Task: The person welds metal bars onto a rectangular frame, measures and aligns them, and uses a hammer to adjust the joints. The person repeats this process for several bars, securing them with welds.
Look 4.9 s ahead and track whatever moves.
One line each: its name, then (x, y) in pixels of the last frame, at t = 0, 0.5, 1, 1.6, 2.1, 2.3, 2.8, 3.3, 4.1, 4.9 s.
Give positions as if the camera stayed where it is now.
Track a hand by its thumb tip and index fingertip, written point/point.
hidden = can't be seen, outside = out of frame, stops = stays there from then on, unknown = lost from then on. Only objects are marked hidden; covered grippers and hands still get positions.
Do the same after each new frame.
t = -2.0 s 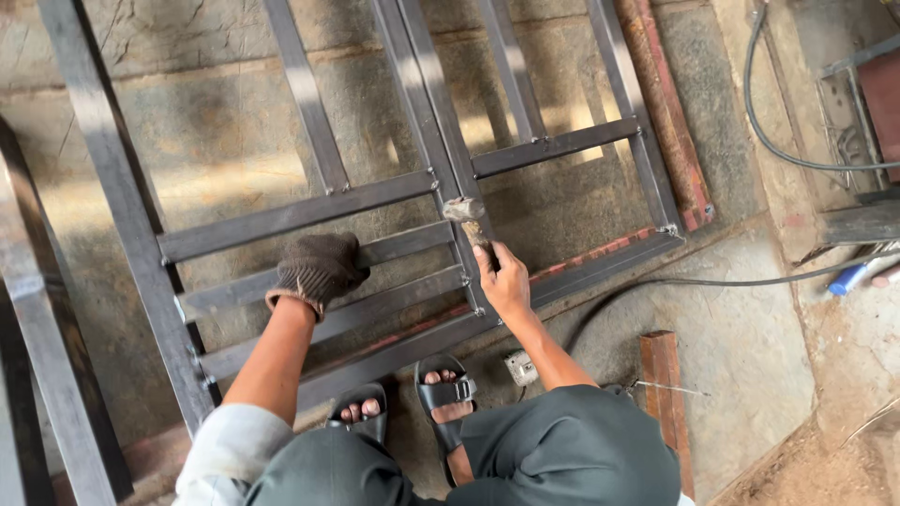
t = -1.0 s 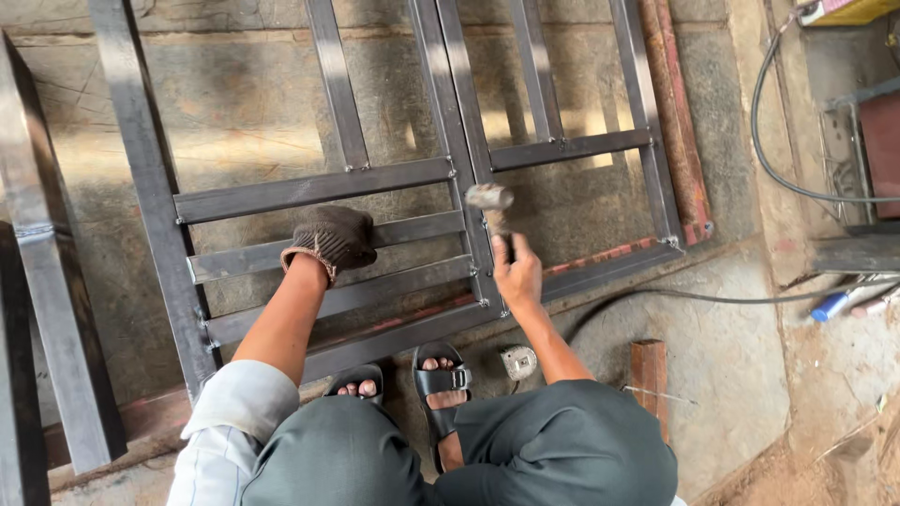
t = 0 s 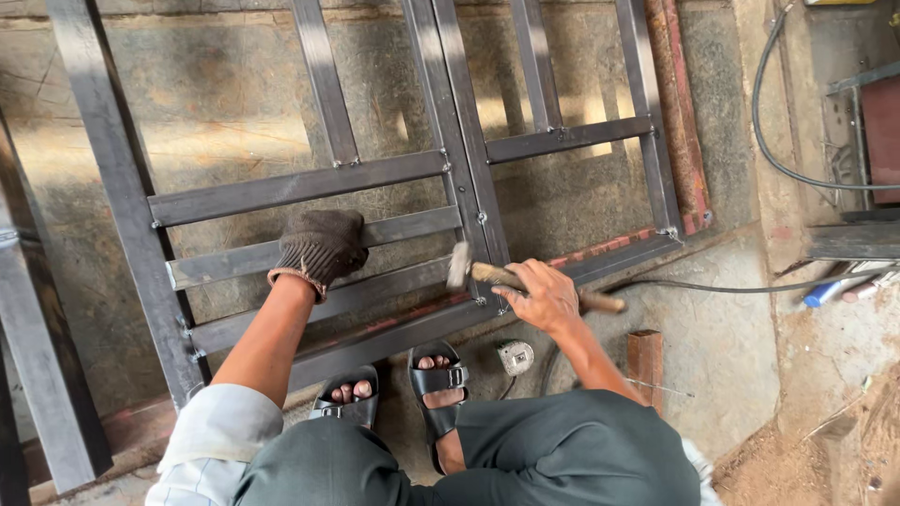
wooden-handled hammer: (517, 280) (520, 236) (516, 256) (491, 244) (491, 239) (504, 235) (505, 237) (473, 200) (233, 220) (240, 225)
short steel bar: (315, 246) (314, 246) (313, 246) (311, 247) (313, 246) (314, 244) (313, 243) (317, 238) (323, 230) (332, 231)
left hand: (354, 251)/(348, 240) (357, 244)/(350, 235) (354, 253)/(347, 244) (354, 251)/(348, 241) (354, 255)/(347, 245) (351, 252)/(347, 243) (354, 244)/(347, 240) (303, 260)/(283, 249) (241, 225)/(245, 218) (262, 243)/(257, 229)
right hand: (495, 291)/(509, 269) (498, 260)/(505, 236) (498, 268)/(511, 248) (489, 245)/(499, 242) (489, 243)/(500, 242) (499, 239)/(508, 241) (501, 242)/(510, 247) (471, 218)/(482, 205) (233, 236)/(264, 214) (224, 243)/(251, 210)

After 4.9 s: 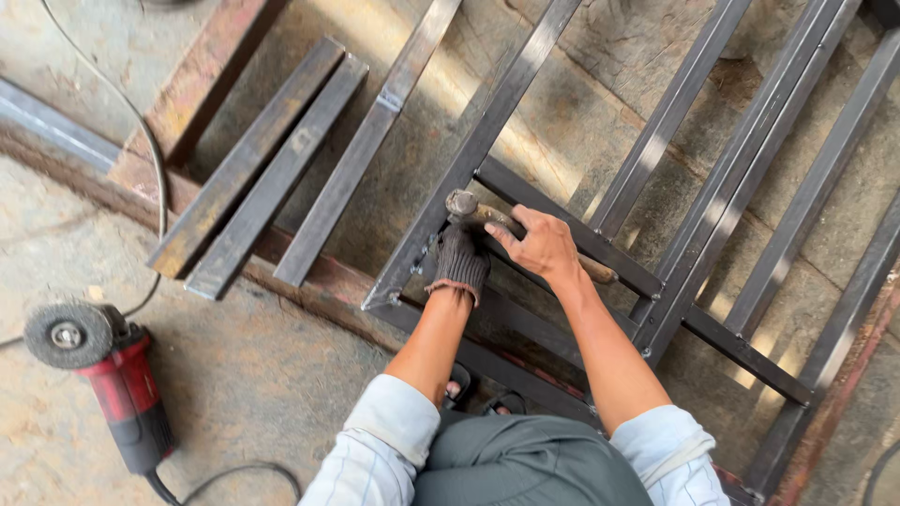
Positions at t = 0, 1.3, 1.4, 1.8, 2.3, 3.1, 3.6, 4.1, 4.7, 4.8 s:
wooden-handled hammer: (513, 229) (543, 210) (543, 209) (553, 226) stops
green and silver tape measure: (557, 482) (557, 482) (557, 482) (557, 482) (523, 467) (576, 415) (558, 482) outside outside outside
short steel bar: (534, 275) (539, 274) (540, 277) (540, 277) (533, 286) (548, 292) stops
left hand: (478, 239)/(483, 227) (485, 223)/(483, 222) (498, 231)/(489, 236) (553, 323)/(567, 283) (524, 308)/(532, 282) (536, 381)/(535, 391) (599, 379)/(584, 372) (518, 314)/(547, 276) (521, 310)/(542, 268) (523, 311)/(545, 267)
right hand: (489, 228)/(516, 222) (516, 215)/(545, 201) (516, 215)/(544, 195) (605, 400)/(618, 387) (509, 464)/(544, 459) (554, 411)/(603, 400) (514, 473)/(515, 457) (508, 491)/(502, 496) stops

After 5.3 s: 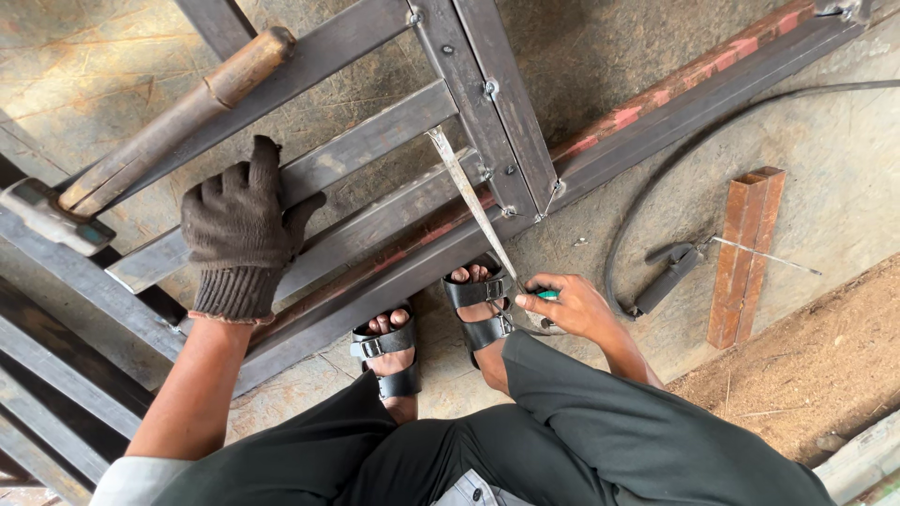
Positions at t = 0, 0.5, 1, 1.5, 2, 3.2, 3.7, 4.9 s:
wooden-handled hammer: (152, 142) (152, 142) (152, 142) (152, 142) (152, 142) (600, 143) (581, 87) (580, 86)
green and silver tape measure: (543, 304) (542, 300) (541, 302) (544, 301) (575, 277) (560, 280) stops
short steel bar: (288, 184) (284, 186) (285, 187) (282, 186) (278, 175) (263, 189) stops
left hand: (323, 198)/(263, 143) (322, 193)/(266, 143) (322, 194)/(266, 148) (327, 194)/(264, 140) (313, 189)/(222, 147) (300, 189)/(232, 153) (299, 194)/(252, 187) (299, 194)/(250, 181)
right hand: (519, 301)/(532, 294) (518, 297)/(531, 286) (517, 296)/(529, 288) (523, 296)/(532, 287) (563, 240)/(586, 235) (571, 185)/(580, 143) (561, 131)/(556, 95) (555, 118)/(557, 77)

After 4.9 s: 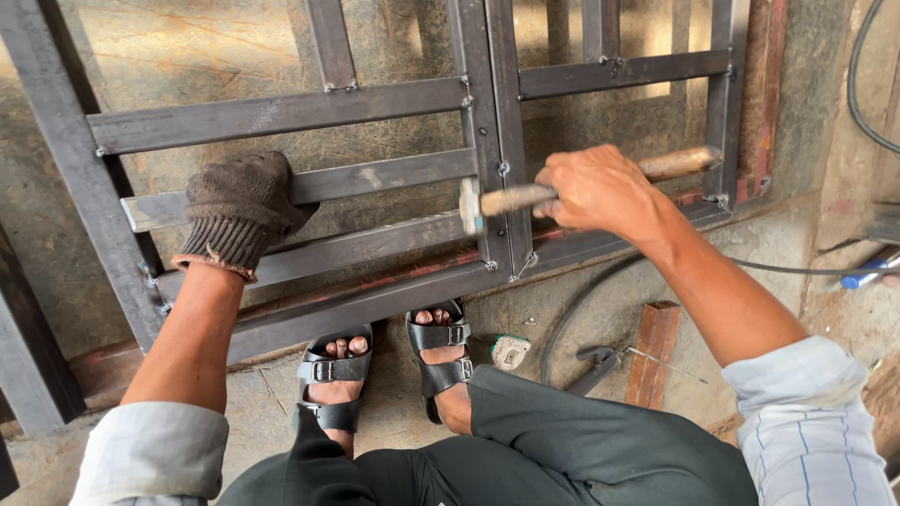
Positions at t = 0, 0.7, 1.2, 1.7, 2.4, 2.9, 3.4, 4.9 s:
wooden-handled hammer: (570, 187) (570, 188) (569, 192) (538, 144) (543, 157) stops
green and silver tape measure: (509, 351) (509, 351) (509, 351) (509, 351) (510, 338) (520, 278) (481, 302) (500, 356)
short steel bar: (302, 187) (301, 187) (302, 185) (305, 185) (324, 183) (324, 183) (324, 183) (319, 193)
left hand: (315, 210)/(274, 186) (315, 209)/(275, 188) (315, 208)/(273, 185) (316, 206)/(275, 185) (449, 289)/(437, 284) (487, 272)/(494, 278) (459, 287)/(471, 277) (396, 203)/(378, 155)
right hand: (539, 210)/(545, 185) (540, 216)/(547, 189) (545, 210)/(556, 188) (533, 164)/(556, 147) (511, 338)/(512, 311) (478, 300)/(528, 249) (436, 326)/(468, 240) (473, 349)/(486, 341)

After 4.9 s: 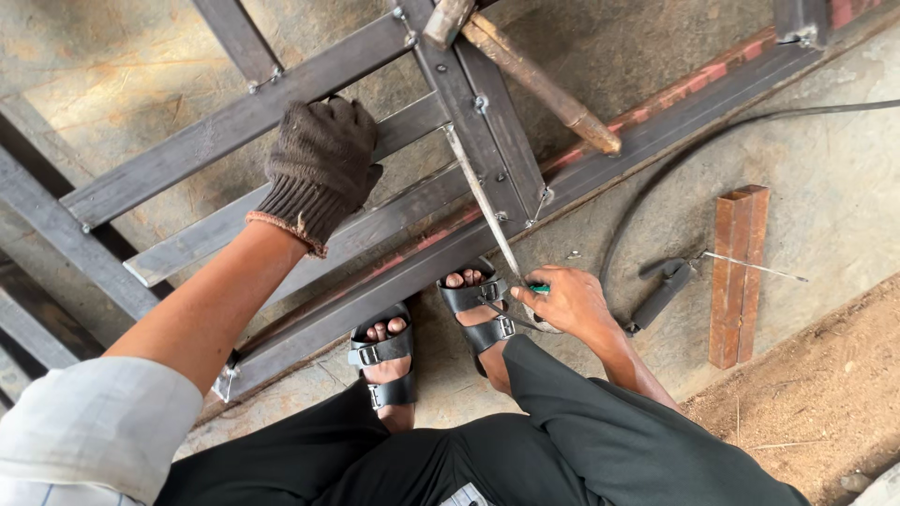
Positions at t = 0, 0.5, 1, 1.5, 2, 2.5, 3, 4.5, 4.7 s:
wooden-handled hammer: (520, 70) (520, 70) (520, 70) (520, 70) (520, 70) (520, 70) (520, 70) (567, 72) (576, 72)
green and silver tape measure: (539, 301) (539, 303) (513, 261) (517, 259) (520, 257) (547, 301) (536, 263) stops
left hand: (383, 171)/(347, 125) (352, 186)/(316, 166) (344, 185)/(313, 167) (345, 189)/(313, 171) (344, 192)/(311, 176) (345, 186)/(308, 170) (254, 232)/(184, 205) (255, 252)/(194, 227) (255, 250)/(192, 226)
right hand: (515, 295)/(530, 282) (512, 294)/(530, 277) (483, 247)/(501, 234) (487, 249)/(505, 235) (492, 247)/(507, 233) (525, 288)/(543, 271) (552, 124)/(574, 85) (511, 148)/(502, 115) (529, 148)/(525, 121)

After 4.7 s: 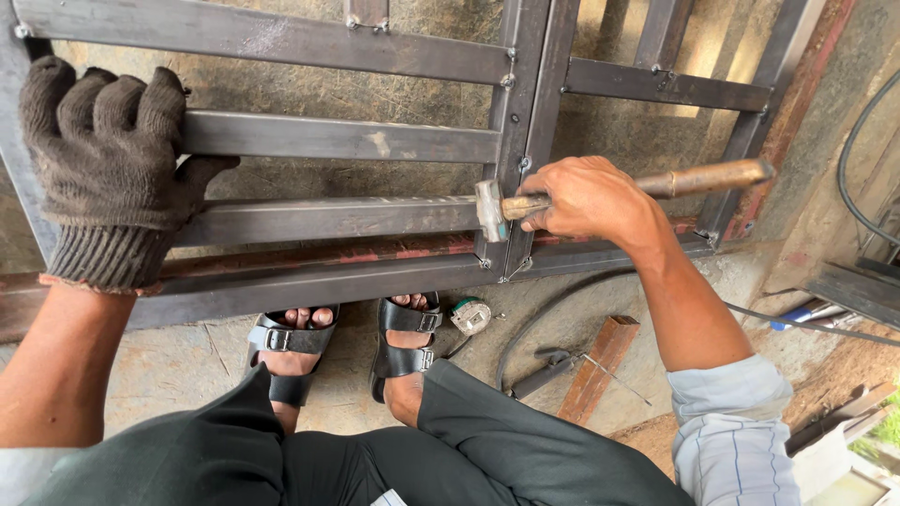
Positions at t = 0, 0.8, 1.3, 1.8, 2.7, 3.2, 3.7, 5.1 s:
wooden-handled hammer: (602, 194) (592, 200) (566, 109) (565, 143) stops
green and silver tape measure: (470, 315) (470, 315) (470, 315) (470, 315) (447, 307) (451, 351) (457, 337) (462, 293)
short steel bar: (284, 136) (284, 134) (295, 136) (312, 137) (318, 146) (318, 146) (301, 141) (297, 147)
left hand: (206, 175)/(151, 113) (207, 171)/(152, 107) (230, 165)/(160, 97) (233, 156)/(168, 84) (347, 342)/(343, 324) (428, 185)/(391, 193) (290, 184)/(271, 86) (268, 176)/(222, 104)
right hand: (531, 225)/(533, 201) (529, 217)/(531, 184) (547, 102)/(571, 80) (467, 319)/(505, 289) (418, 324)/(449, 277) (429, 340)/(436, 330) (449, 320)/(458, 319) (456, 265)/(464, 266)

